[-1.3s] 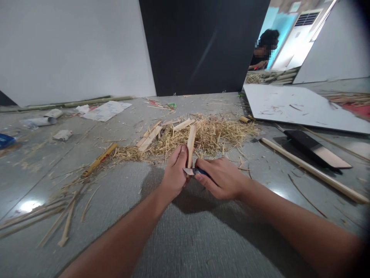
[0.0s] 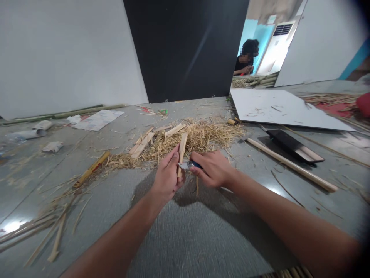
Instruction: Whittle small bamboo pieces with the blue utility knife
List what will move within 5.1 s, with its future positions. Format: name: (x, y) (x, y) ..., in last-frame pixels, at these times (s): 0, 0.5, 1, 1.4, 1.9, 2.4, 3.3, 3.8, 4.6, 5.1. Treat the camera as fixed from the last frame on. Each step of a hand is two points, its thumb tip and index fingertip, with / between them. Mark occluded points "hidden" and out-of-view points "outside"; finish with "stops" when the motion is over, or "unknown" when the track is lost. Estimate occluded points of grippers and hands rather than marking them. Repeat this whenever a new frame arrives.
blue utility knife: (195, 164) (200, 152) (208, 141) (189, 168) (192, 166) (210, 139) (194, 164) (195, 162) (198, 158) (232, 127)
short flat bamboo piece: (182, 154) (183, 155) (184, 158) (179, 154) (181, 155) (190, 162) (180, 155) (180, 155) (182, 152) hidden
left hand: (181, 152)/(182, 144) (185, 153)/(187, 146) (183, 155)/(187, 150) (177, 154)/(180, 148) (180, 156)/(182, 148) (189, 160)/(194, 152) (178, 154)/(184, 150) (179, 153)/(180, 146) (183, 155)/(183, 145) unknown
right hand: (188, 171)/(193, 165) (195, 153)/(199, 151) (203, 143)/(207, 145) (187, 171)/(191, 169) (188, 170)/(193, 167) (207, 142)/(210, 145) (190, 168)/(195, 166) (190, 165)/(195, 163) (192, 162)/(197, 157) (228, 126)/(231, 130)

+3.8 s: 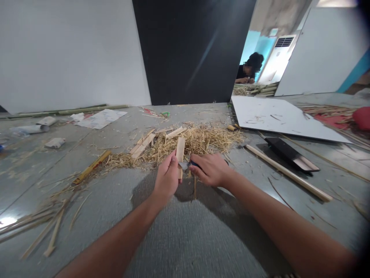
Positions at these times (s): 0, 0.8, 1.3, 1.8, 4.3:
blue utility knife: (194, 164) (197, 162) (231, 133) (201, 155) (221, 165)
short flat bamboo piece: (180, 157) (182, 154) hidden hidden (177, 212)
right hand: (189, 167)/(194, 166) (191, 164)/(196, 160) (228, 131)/(230, 135) (197, 156)/(201, 154) (205, 169)/(211, 168)

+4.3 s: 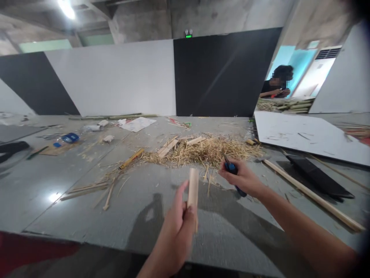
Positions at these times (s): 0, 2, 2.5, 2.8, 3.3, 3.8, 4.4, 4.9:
blue utility knife: (232, 168) (236, 177) (235, 169) (236, 176) (227, 167) (221, 172) (225, 167) (236, 155)
short flat bamboo piece: (193, 196) (224, 183) (225, 179) (224, 181) (211, 171) (213, 165) (210, 163) (203, 162)
left hand: (192, 204)/(186, 185) (251, 213)/(256, 212) (243, 202)/(244, 205) (225, 179)/(223, 190) (215, 168)/(216, 166) (219, 172)/(213, 165) (219, 166)/(208, 173) (213, 164)/(204, 172)
right hand: (218, 170)/(223, 171) (223, 173)/(219, 170) (222, 173)/(219, 168) (222, 170)/(219, 165) (222, 171)/(220, 163) (218, 175)/(220, 173) (220, 167)/(225, 169) (229, 156)/(233, 162)

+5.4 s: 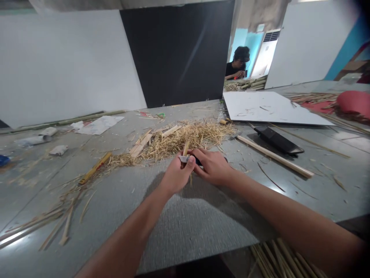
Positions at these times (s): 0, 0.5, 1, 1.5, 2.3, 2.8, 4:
blue utility knife: (196, 160) (199, 160) (207, 150) (206, 145) (198, 163) (200, 157) (198, 162)
right hand: (190, 163)/(190, 157) (195, 164)/(200, 160) (200, 151)/(207, 150) (202, 147)/(205, 148) (195, 169)/(195, 162) (195, 162)/(198, 156) (194, 166)/(193, 160)

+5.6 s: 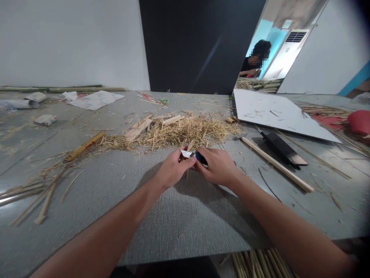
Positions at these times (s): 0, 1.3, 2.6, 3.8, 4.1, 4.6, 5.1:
blue utility knife: (200, 157) (203, 154) (202, 158) (223, 136) (201, 155) (201, 159) (200, 160)
right hand: (193, 160)/(198, 159) (195, 155)/(199, 155) (194, 163)/(198, 159) (216, 134)/(221, 141) (192, 157)/(198, 158) (194, 163)/(198, 161) (192, 163)/(198, 162)

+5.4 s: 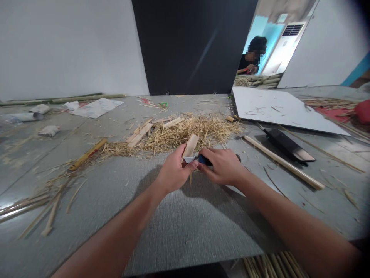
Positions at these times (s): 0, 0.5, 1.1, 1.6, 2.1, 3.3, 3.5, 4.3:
blue utility knife: (203, 160) (203, 159) (209, 146) (214, 146) (203, 158) (225, 135) (206, 155) (202, 157)
left hand: (199, 161)/(196, 149) (197, 159)/(191, 154) (194, 154)/(181, 161) (198, 158)/(189, 159) (199, 158)/(194, 157) (202, 159)/(198, 161) (197, 154)/(194, 161) (203, 161)/(197, 165)
right hand: (197, 164)/(202, 160) (197, 162)/(205, 156) (202, 146)/(213, 147) (205, 146)/(212, 149) (196, 162)/(202, 159) (218, 136)/(223, 139) (197, 159)/(200, 155) (194, 161)/(201, 156)

